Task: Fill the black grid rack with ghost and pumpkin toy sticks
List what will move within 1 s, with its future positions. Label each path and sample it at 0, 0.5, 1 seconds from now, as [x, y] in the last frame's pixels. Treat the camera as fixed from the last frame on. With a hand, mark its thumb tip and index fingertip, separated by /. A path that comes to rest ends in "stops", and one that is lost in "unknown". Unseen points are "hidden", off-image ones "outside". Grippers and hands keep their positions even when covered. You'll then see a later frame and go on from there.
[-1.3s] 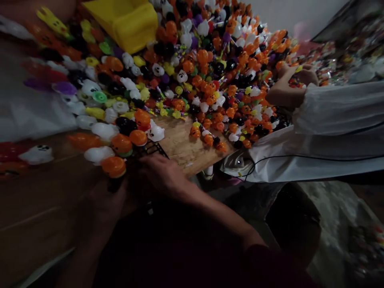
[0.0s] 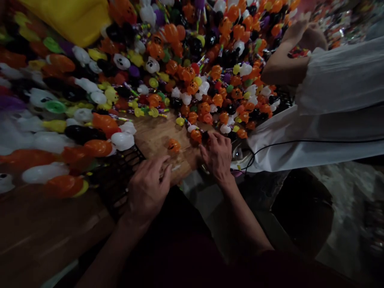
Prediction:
pumpkin stick with black hat: [207, 138] [199, 156] [110, 172]
left hand: [169, 165]/[172, 158] [189, 153]/[185, 148] [37, 219]/[27, 196]
right hand: [201, 144]/[204, 133] [200, 163]/[202, 148] [111, 185]/[109, 172]

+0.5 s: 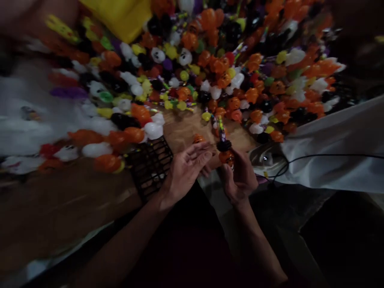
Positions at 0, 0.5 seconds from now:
pumpkin stick with black hat: [226, 155] [142, 157]
left hand: [217, 151]/[212, 145] [90, 186]/[85, 167]
right hand: [225, 164]/[230, 147] [142, 169]/[141, 157]

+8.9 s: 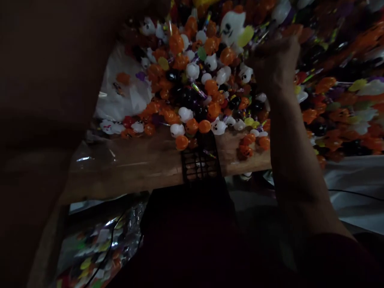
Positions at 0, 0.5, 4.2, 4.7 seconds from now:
orange pumpkin stick with yellow collar: [182, 142] [182, 142] [174, 147] [181, 149]
white ghost stick with yellow collar: [234, 28] [224, 138] hidden hidden
right hand: [249, 59]/[248, 70] [236, 156]/[238, 151] [190, 154]/[186, 148] [186, 146]/[185, 144]

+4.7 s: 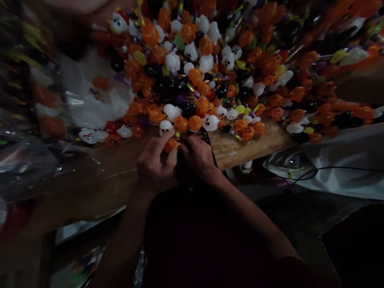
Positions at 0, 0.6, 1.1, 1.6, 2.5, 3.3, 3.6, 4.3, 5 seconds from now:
white ghost stick: hidden hidden hidden hidden hidden [200, 144] [193, 145] [185, 143] [184, 147]
left hand: [172, 149]/[171, 131] [178, 137]/[177, 128] [175, 136]/[174, 132] [176, 135]/[175, 136] [178, 139]/[177, 138] stops
right hand: [178, 143]/[177, 142] [181, 148]/[178, 146] [180, 152]/[174, 144] [275, 107]/[267, 108] [233, 40]/[228, 46] [195, 151]/[193, 155] [189, 151]/[186, 152] [184, 151]/[184, 154] [185, 154]/[185, 154]

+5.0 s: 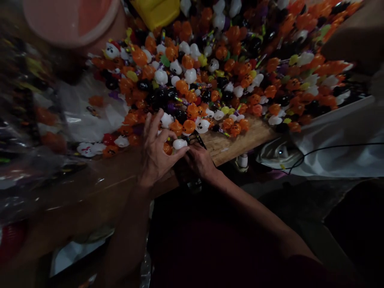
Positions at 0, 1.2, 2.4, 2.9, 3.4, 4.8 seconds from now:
white ghost stick with striped stem: hidden hidden hidden [235, 98] [228, 162] [189, 140]
orange pumpkin stick: hidden hidden hidden hidden [276, 139] [222, 147]
left hand: [184, 145]/[176, 139] [185, 144]/[181, 141] [188, 143]/[187, 138] [187, 144]/[185, 139] unknown
right hand: [181, 154]/[181, 155] [227, 142]/[228, 139] [185, 78]/[194, 79] [236, 92]/[243, 98] [239, 162]/[218, 156] [221, 162]/[216, 160]

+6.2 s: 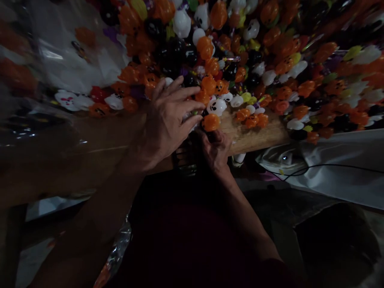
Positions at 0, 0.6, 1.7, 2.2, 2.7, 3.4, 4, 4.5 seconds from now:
orange pumpkin stick: [211, 122] [202, 123] [207, 119] [207, 119] [207, 119] [207, 119] hidden hidden
pumpkin stick with black hat: hidden hidden outside [231, 139] [235, 129] [222, 119] [225, 117] [227, 111]
left hand: [199, 113]/[205, 108] [213, 128]/[210, 105] [210, 123]/[213, 113] [205, 126]/[208, 113] [227, 105]/[232, 101] [220, 99]/[220, 96] [215, 107]/[219, 105] [204, 105]/[217, 101]
right hand: [199, 129]/[200, 132] [200, 136]/[198, 136] [252, 6]/outside [215, 146]/[222, 123] [244, 109]/[236, 108] [238, 125]/[232, 128] [231, 117]/[232, 123] [228, 113]/[224, 112]

